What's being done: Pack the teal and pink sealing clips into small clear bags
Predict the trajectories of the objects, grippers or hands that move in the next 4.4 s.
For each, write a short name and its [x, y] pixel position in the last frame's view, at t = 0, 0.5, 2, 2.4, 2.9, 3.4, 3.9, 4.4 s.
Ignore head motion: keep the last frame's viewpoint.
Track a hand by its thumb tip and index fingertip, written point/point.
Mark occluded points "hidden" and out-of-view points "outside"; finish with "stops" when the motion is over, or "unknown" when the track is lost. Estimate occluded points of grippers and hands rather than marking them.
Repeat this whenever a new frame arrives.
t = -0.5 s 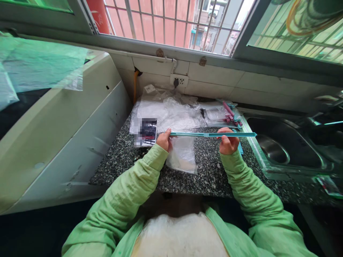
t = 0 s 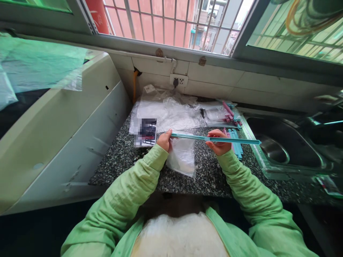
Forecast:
long teal sealing clip: [211, 138] [211, 139] [210, 141] [207, 142] [206, 143] [204, 141] [200, 140] [195, 140]
left hand: [172, 132]/[174, 131] [171, 127]/[177, 135] [183, 138]/[180, 139] [182, 135]/[179, 136] [181, 133]/[177, 136] [180, 132]/[176, 134] [180, 132]/[177, 135] [183, 135]/[177, 138]
right hand: [206, 141]/[208, 134] [205, 140]/[206, 137] [204, 141]/[206, 139] [203, 142]/[204, 140] [202, 143]/[203, 141] [203, 143]/[203, 139] [206, 143]/[206, 138] [204, 145]/[207, 141]

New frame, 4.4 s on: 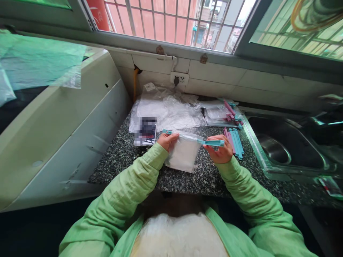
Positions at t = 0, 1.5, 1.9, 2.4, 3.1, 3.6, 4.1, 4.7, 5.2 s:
long teal sealing clip: [196, 139] [183, 138] [183, 137] [182, 136] [182, 135] [183, 135] [184, 138] [185, 142] [186, 142]
small clear plastic bag: [183, 152] [182, 155] [182, 155] [181, 155] [181, 155] [181, 156] [180, 157] [181, 164] [182, 164]
left hand: [183, 134]/[177, 137] [183, 136]/[179, 137] [182, 136]/[178, 139] [180, 136]/[179, 138] [179, 137]/[178, 137] [181, 135]/[178, 137] [181, 132]/[176, 138] [187, 141]/[182, 143] [186, 139]/[180, 142]
right hand: [204, 145]/[207, 140] [199, 145]/[194, 141] [198, 145]/[193, 140] [197, 144]/[193, 140] [197, 145]/[192, 140] [196, 145]/[192, 140] [195, 147]/[193, 140] [190, 147]/[191, 148] [192, 147]/[191, 147]

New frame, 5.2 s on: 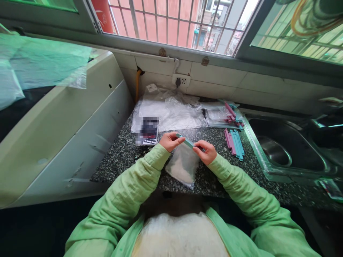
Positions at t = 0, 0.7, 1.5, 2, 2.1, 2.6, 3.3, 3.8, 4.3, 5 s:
long teal sealing clip: [188, 142] [188, 142] [190, 140] [193, 138] [193, 138] [195, 136] [200, 132] [204, 128] stops
small clear plastic bag: [183, 164] [184, 165] [186, 162] [189, 158] [189, 158] [190, 155] [193, 150] [196, 146] [197, 146] [198, 144]
left hand: [187, 139]/[181, 142] [188, 139]/[182, 142] [190, 143]/[184, 145] [191, 146]/[185, 149] [192, 146]/[185, 149] [192, 146]/[183, 149] stops
right hand: [193, 147]/[192, 148] [193, 148]/[194, 149] [196, 145]/[196, 146] [198, 143]/[198, 144] [198, 143]/[198, 143] [200, 141]/[200, 142] [204, 138]/[204, 139] [208, 136]/[208, 136] [209, 134]/[209, 135] [210, 134]/[210, 135]

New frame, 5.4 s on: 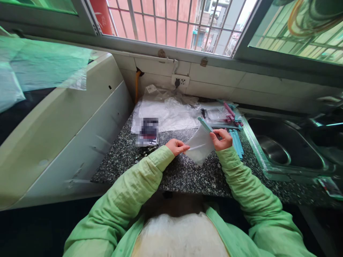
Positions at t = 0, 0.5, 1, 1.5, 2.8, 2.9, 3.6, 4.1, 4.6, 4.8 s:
long teal sealing clip: [206, 126] [205, 127] [202, 132] [200, 133] [192, 140] [192, 140] [189, 143] [188, 132] stops
small clear plastic bag: [199, 145] [198, 147] [195, 150] [194, 151] [190, 160] [190, 160] [192, 163] [193, 148] [193, 148] [192, 145]
left hand: [192, 148]/[186, 152] [192, 150]/[184, 154] [192, 150]/[186, 154] [192, 153]/[186, 156] [192, 148]/[185, 152] [192, 148]/[185, 153] [190, 144]/[185, 144] [184, 135]/[180, 135] [184, 134]/[180, 134] [182, 133]/[178, 133]
right hand: [211, 133]/[211, 134] [209, 135]/[210, 135] [206, 137]/[206, 138] [204, 139]/[205, 139] [197, 145]/[198, 145] [197, 145]/[198, 144] [195, 147]/[197, 145] [199, 140]/[201, 143] stops

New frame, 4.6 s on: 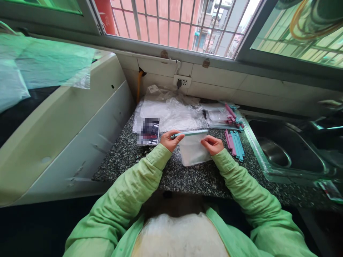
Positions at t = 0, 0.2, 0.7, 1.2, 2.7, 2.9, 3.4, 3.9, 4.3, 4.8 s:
long teal sealing clip: [190, 133] [188, 131] [185, 130] [183, 126] [186, 131] [190, 134] [195, 137] [219, 109] [229, 99] [230, 104]
small clear plastic bag: [194, 148] [193, 145] [191, 142] [189, 138] [190, 143] [192, 148] [198, 153] [219, 124] [224, 107] [223, 109]
left hand: [185, 135]/[181, 134] [184, 133]/[179, 133] [182, 131]/[178, 132] [178, 129]/[175, 130] [182, 132]/[179, 134] [184, 135]/[183, 136] [190, 137]/[187, 138] [210, 128]/[207, 130] [217, 110]/[216, 113] [215, 113]/[215, 114]
right hand: [201, 140]/[202, 144] [201, 140]/[201, 143] [201, 140]/[201, 143] [201, 140]/[201, 143] [204, 138]/[205, 134] [205, 139]/[207, 131] [205, 139]/[204, 136] [227, 118]/[229, 116] [233, 105]/[234, 105] [232, 106]/[233, 106]

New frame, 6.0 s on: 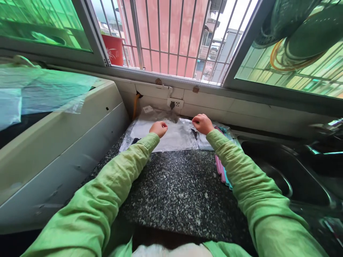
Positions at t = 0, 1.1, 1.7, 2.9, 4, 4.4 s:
larger crumpled clear plastic bag: [180, 131] [198, 186] [192, 187] [181, 193] [191, 206] [185, 203]
left hand: [167, 128]/[168, 129] [183, 205]/[183, 204] [169, 204]/[169, 202] [147, 223]/[148, 220] [148, 241]/[147, 240] [141, 230]/[139, 227]
right hand: [194, 122]/[192, 123] [199, 206]/[200, 201] [198, 170]/[203, 169] [207, 185]/[211, 186] [218, 202]/[225, 207] [220, 197]/[223, 201]

